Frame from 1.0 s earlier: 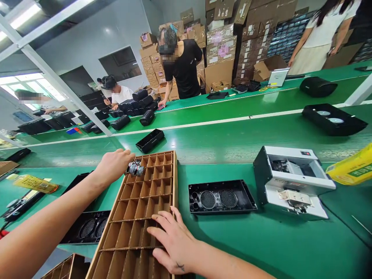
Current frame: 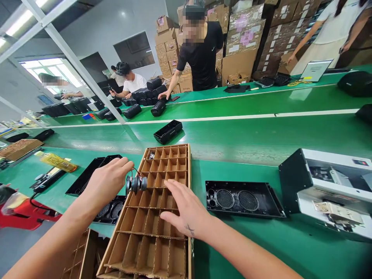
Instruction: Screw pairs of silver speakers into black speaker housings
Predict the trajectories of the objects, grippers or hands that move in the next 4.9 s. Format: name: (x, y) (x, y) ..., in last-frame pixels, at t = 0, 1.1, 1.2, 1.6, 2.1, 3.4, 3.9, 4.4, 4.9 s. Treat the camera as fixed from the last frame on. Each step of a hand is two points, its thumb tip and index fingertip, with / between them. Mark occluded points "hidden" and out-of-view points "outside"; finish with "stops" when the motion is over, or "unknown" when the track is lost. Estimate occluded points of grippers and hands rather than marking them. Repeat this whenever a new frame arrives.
silver speaker with wires: (131, 184) (251, 246) (248, 248) (237, 254) (227, 246) (227, 199) stops
silver speaker with wires: (141, 184) (290, 273) (297, 277) outside outside (252, 196) stops
left hand: (122, 171)/(128, 175) (266, 268)/(267, 235) unknown
right hand: (162, 219)/(164, 186) outside/(267, 235) outside/(278, 244) outside/(330, 263) outside/(335, 269) (254, 205)/(246, 190) stops

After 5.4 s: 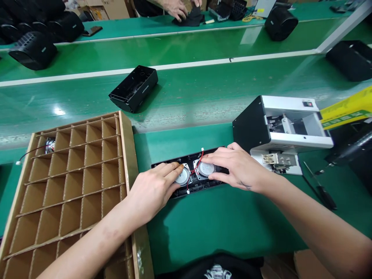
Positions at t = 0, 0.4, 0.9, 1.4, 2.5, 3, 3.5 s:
silver speaker with wires: (182, 175) (183, 175) (178, 172) (186, 176) (184, 197) (184, 197) hidden
silver speaker with wires: (205, 168) (205, 168) (210, 167) (211, 178) (208, 190) stops
black electric screwdriver: (352, 147) (352, 147) (352, 147) hidden outside hidden hidden
small black hand screwdriver: (324, 193) (324, 193) (324, 193) (324, 193) hidden (350, 165) hidden
black speaker housing: (193, 173) (193, 173) (192, 171) (190, 180) (191, 198) (191, 198) (198, 196)
left hand: (179, 183)/(184, 168) (179, 183)/(184, 168) (192, 189)/(199, 170) (201, 196)/(213, 179) (338, 207)/(332, 192) (348, 196)/(341, 178) (220, 235)/(241, 208)
right hand: (208, 176)/(202, 164) (209, 177)/(202, 164) (272, 173)/(261, 163) unknown

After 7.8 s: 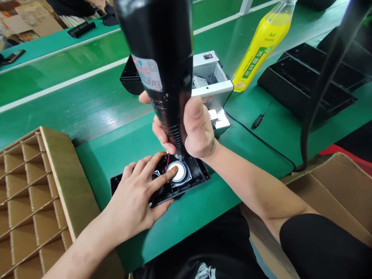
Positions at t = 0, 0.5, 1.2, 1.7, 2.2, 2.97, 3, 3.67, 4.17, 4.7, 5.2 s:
silver speaker with wires: (178, 173) (177, 173) (182, 173) (185, 174) (186, 174) (186, 174) (186, 174) (186, 175) (186, 175) (189, 173) (189, 173)
black electric screwdriver: (166, 66) (158, 90) hidden hidden hidden (93, 139) (93, 139) (74, 144) (93, 122) hidden hidden
black speaker housing: (162, 180) (161, 182) (167, 181) (170, 183) (173, 182) stops
left hand: (167, 194)/(176, 170) (166, 194)/(177, 170) (171, 203)/(179, 179) (169, 210)/(179, 181) (169, 208)/(179, 180) (168, 208)/(179, 179) (168, 208)/(179, 179) (167, 208)/(179, 178) (166, 208)/(178, 178) (171, 205)/(180, 176) (157, 195)/(158, 177)
right hand: (190, 83)/(162, 117) (188, 120)/(150, 129) unknown

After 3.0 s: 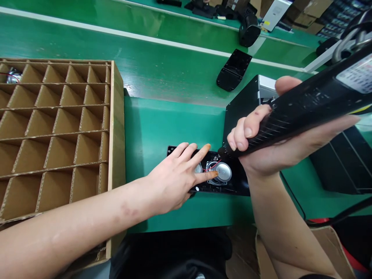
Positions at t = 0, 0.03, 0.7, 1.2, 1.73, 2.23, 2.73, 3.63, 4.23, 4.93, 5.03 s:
black electric screwdriver: (305, 105) (305, 105) (318, 102) (327, 94) hidden hidden outside (308, 85) (320, 84) hidden hidden
black speaker housing: (208, 172) (208, 172) (208, 171) (208, 172) (215, 172) (215, 173) (212, 172) (212, 173) (212, 173) (216, 172) (217, 172)
left hand: (193, 192)/(218, 173) (193, 192)/(218, 173) (192, 192)/(218, 172) (192, 191)/(218, 172) (201, 191)/(224, 171) (196, 175)/(200, 162) (195, 176)/(200, 161) (202, 176)/(202, 161) (202, 174)/(203, 160) (201, 175)/(205, 159) (200, 180)/(207, 161)

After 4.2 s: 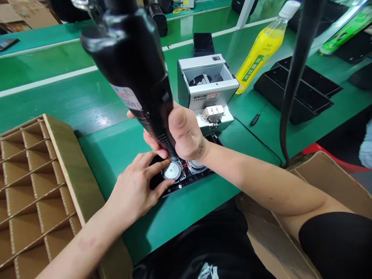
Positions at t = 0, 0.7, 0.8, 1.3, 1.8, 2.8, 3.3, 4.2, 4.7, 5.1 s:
silver speaker with wires: (172, 170) (173, 170) (172, 171) (174, 171) (178, 169) stops
black electric screwdriver: (142, 81) hidden hidden hidden hidden (158, 81) hidden hidden hidden hidden
left hand: (171, 177)/(171, 162) (170, 178)/(171, 160) (169, 183)/(172, 162) (150, 203)/(168, 174) (144, 225)/(164, 177) (154, 172)/(158, 168) (149, 177)/(164, 169) (158, 170)/(159, 171) (159, 169)/(159, 172) (161, 172)/(160, 165)

